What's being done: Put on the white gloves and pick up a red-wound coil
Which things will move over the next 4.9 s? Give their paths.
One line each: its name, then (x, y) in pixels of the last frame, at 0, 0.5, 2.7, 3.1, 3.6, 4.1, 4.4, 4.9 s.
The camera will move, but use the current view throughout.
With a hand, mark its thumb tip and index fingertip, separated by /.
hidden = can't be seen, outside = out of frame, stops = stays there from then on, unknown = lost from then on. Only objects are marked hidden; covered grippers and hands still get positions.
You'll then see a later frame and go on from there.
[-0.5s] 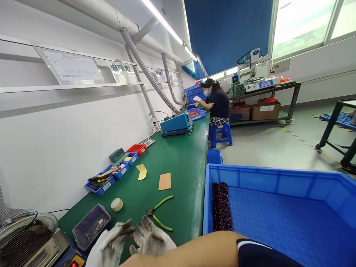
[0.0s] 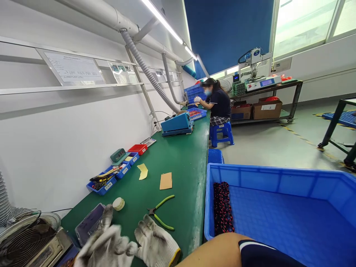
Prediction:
white work glove: (103, 248) (89, 262) hidden hidden hidden hidden hidden hidden
white work glove with yellow cuff: (156, 243) (156, 243) (121, 239) (130, 225) (137, 214) (141, 208) (142, 214) hidden
left hand: (100, 233)/(113, 214) (104, 250)/(110, 230) (137, 229)/(142, 220) unknown
right hand: (120, 252)/(113, 257) outside/(108, 250) outside unknown

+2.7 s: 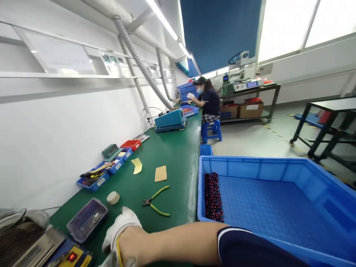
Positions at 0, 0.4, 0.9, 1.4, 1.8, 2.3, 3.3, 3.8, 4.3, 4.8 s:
white work glove with yellow cuff: (121, 227) (128, 215) (134, 206) (139, 199) (140, 204) hidden hidden hidden hidden hidden

